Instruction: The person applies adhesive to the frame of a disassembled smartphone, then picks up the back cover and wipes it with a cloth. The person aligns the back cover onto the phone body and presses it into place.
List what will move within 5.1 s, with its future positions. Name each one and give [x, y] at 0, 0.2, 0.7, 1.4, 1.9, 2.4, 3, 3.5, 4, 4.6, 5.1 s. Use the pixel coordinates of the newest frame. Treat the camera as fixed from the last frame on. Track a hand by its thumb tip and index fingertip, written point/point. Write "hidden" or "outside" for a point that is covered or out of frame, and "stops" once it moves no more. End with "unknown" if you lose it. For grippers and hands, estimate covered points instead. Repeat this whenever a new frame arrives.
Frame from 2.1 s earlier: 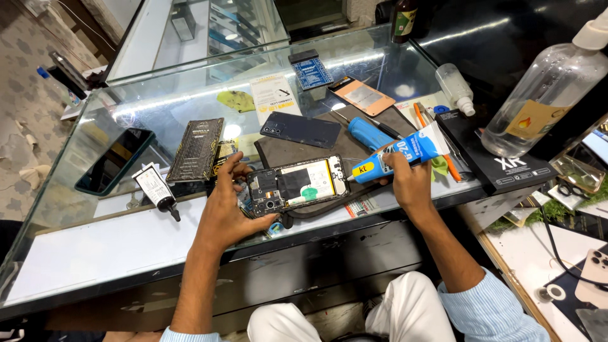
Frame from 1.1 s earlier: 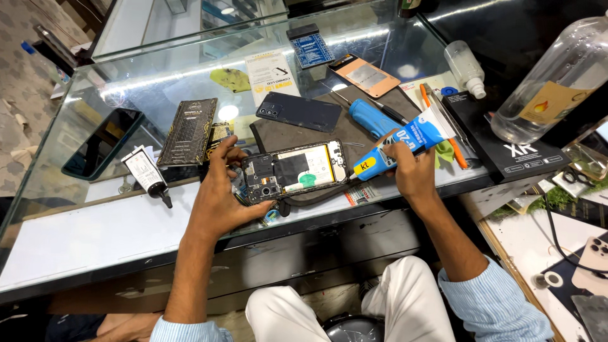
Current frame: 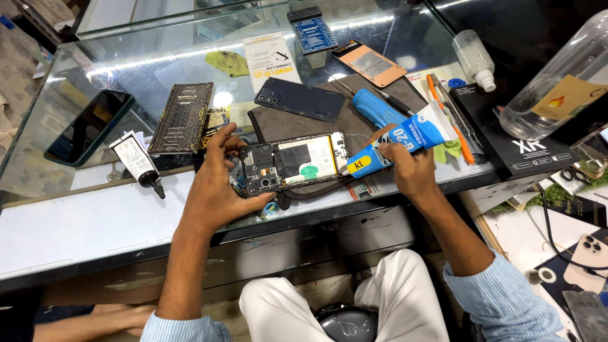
blue and white glue tube: [403, 142] [400, 142] [397, 145] [387, 148] [380, 149] [371, 153] [363, 154] [357, 155] [348, 155] [339, 156] [335, 156]
disassembled phone body: [295, 163] [295, 163] [295, 162] [293, 164] [289, 167] [287, 169] [287, 170] [286, 171] [284, 171] [282, 171] [278, 172]
left hand: [273, 197]/[229, 125] [273, 197]/[230, 124] [273, 197]/[229, 125] [271, 196]/[228, 126] [270, 198]/[227, 129] [270, 201]/[226, 130] [271, 200]/[227, 130] [271, 200]/[228, 130] [269, 200]/[226, 132] [270, 202]/[226, 132] [258, 204]/[226, 135]
right hand: [386, 147]/[372, 148] [384, 148]/[371, 148] [380, 152]/[366, 151] [373, 154]/[356, 153] [365, 155]/[352, 154] [360, 160]/[345, 155] [350, 160]/[336, 157] [344, 161]/[329, 158] [333, 163]/[320, 160] [324, 165]/[312, 162] [322, 163]/[309, 160]

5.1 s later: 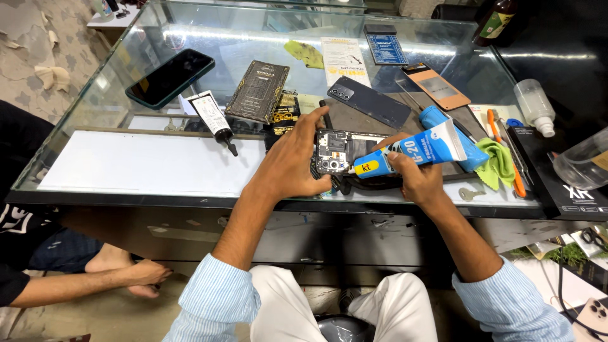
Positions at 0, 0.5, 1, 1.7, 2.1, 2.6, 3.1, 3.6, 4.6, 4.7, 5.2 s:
blue and white glue tube: [409, 153] [404, 152] [396, 151] [388, 146] [391, 148] [382, 146] [376, 144] [375, 138] [372, 125] [373, 123] [375, 119]
disassembled phone body: [357, 153] [355, 151] [355, 150] [348, 148] [348, 148] [345, 146] [343, 143] [340, 141] [350, 160] [352, 158] [353, 156]
right hand: [395, 157]/[381, 151] [390, 157]/[375, 151] [380, 155]/[366, 153] [375, 153]/[361, 150] [377, 156]/[362, 150] [368, 151]/[356, 148] [362, 150]/[349, 148] [359, 142]/[346, 140] [360, 125]/[350, 126] [361, 123]/[352, 124] [362, 117]/[358, 118]

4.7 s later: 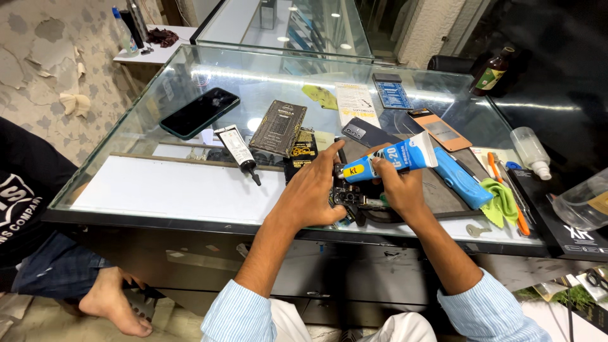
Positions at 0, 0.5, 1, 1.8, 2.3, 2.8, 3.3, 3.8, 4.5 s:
blue and white glue tube: [388, 160] [389, 156] [391, 154] [409, 155] [455, 164] [550, 244] outside [480, 329] [492, 303]
disassembled phone body: [366, 191] [368, 189] [372, 189] [375, 190] [381, 194] [389, 194] stops
left hand: [340, 208]/[339, 141] [342, 207]/[339, 139] [342, 207]/[339, 139] [342, 209]/[337, 139] [356, 217]/[339, 144] [363, 213]/[337, 142] [319, 152]/[302, 147] [320, 187]/[315, 186] outside
right hand: [377, 159]/[368, 159] [377, 154]/[373, 154] [380, 151]/[375, 153] [402, 151]/[396, 157] [473, 142]/[454, 161] [599, 233]/[539, 240] outside/[495, 333] [516, 336]/[471, 325] [548, 306]/[484, 285]

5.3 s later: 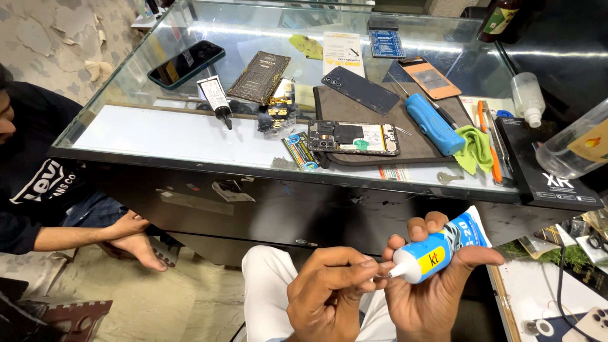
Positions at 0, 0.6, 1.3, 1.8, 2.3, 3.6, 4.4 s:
blue and white glue tube: [441, 248] [465, 259] [481, 271] [485, 273] [465, 249] [380, 83] [380, 83]
small white glue cap with pin: [374, 277] [379, 274] [388, 287] [393, 292] hidden [315, 147] [357, 166]
blue rotary tool with metal rod: [434, 124] [434, 124] [434, 124] [434, 124] [434, 124] [451, 115] [415, 221]
left hand: [370, 273]/[370, 269] [367, 274]/[372, 270] [378, 289]/[388, 281] [379, 293]/[393, 283] [375, 280]/[380, 266] [314, 152]/[315, 138] [350, 172]/[355, 161]
right hand: [495, 256]/[432, 232] [517, 283]/[449, 255] [509, 278]/[457, 268] [502, 271]/[458, 272] [482, 239]/[444, 239] [437, 103]/[454, 101] [408, 226]/[412, 187]

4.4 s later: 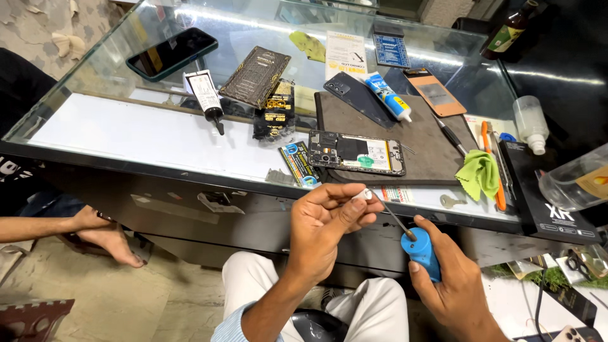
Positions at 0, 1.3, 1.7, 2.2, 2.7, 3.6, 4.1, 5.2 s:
small white glue cap with pin: [366, 195] [368, 205] [370, 207] [371, 213] [369, 225] [349, 180] [343, 198] [367, 226]
blue rotary tool with metal rod: [424, 258] [430, 278] [429, 284] [431, 291] [454, 299] [455, 154] [437, 141] [385, 300]
left hand: [358, 202]/[363, 189] [361, 207]/[370, 197] [364, 209]/[371, 202] [364, 215]/[370, 205] [363, 224]/[370, 217] [344, 189]/[343, 176] [340, 208]/[342, 187] [359, 233]/[361, 223]
right hand: [413, 261]/[421, 219] [421, 282]/[430, 236] [418, 288]/[428, 242] [418, 296]/[429, 247] [441, 310]/[447, 249] [442, 138]/[461, 115] [427, 124]/[446, 110] [380, 308]/[388, 260]

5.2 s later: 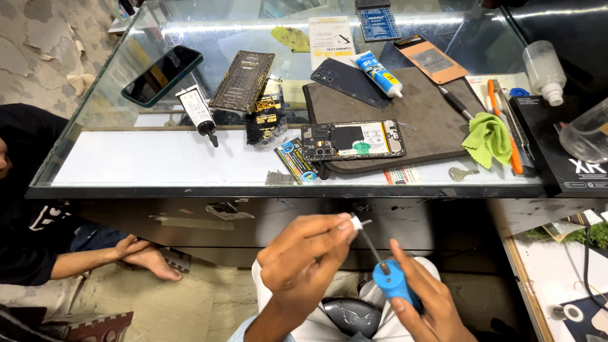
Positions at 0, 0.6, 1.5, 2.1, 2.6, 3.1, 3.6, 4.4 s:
blue and white glue tube: [378, 74] [378, 74] [378, 74] [378, 74] [378, 74] [375, 71] [404, 39] [444, 182]
small white glue cap with pin: [355, 223] [356, 228] [361, 240] [364, 251] [320, 178] [276, 130] [287, 149] [389, 258]
blue rotary tool with metal rod: [399, 290] [403, 297] [411, 303] [412, 316] [508, 174] [461, 136] stops
left hand: [351, 231]/[346, 222] [352, 237]/[346, 230] [358, 250]/[351, 242] [359, 261]/[354, 250] [317, 182]/[316, 173] [276, 132]/[276, 122] [276, 153]/[275, 146] [389, 268]/[372, 257]
right hand: [396, 298]/[398, 248] [399, 304]/[410, 255] [402, 313]/[407, 262] [405, 333]/[407, 275] [464, 139]/[478, 101] [376, 77]/[398, 51] [424, 33]/[402, 40] [474, 190]/[430, 149]

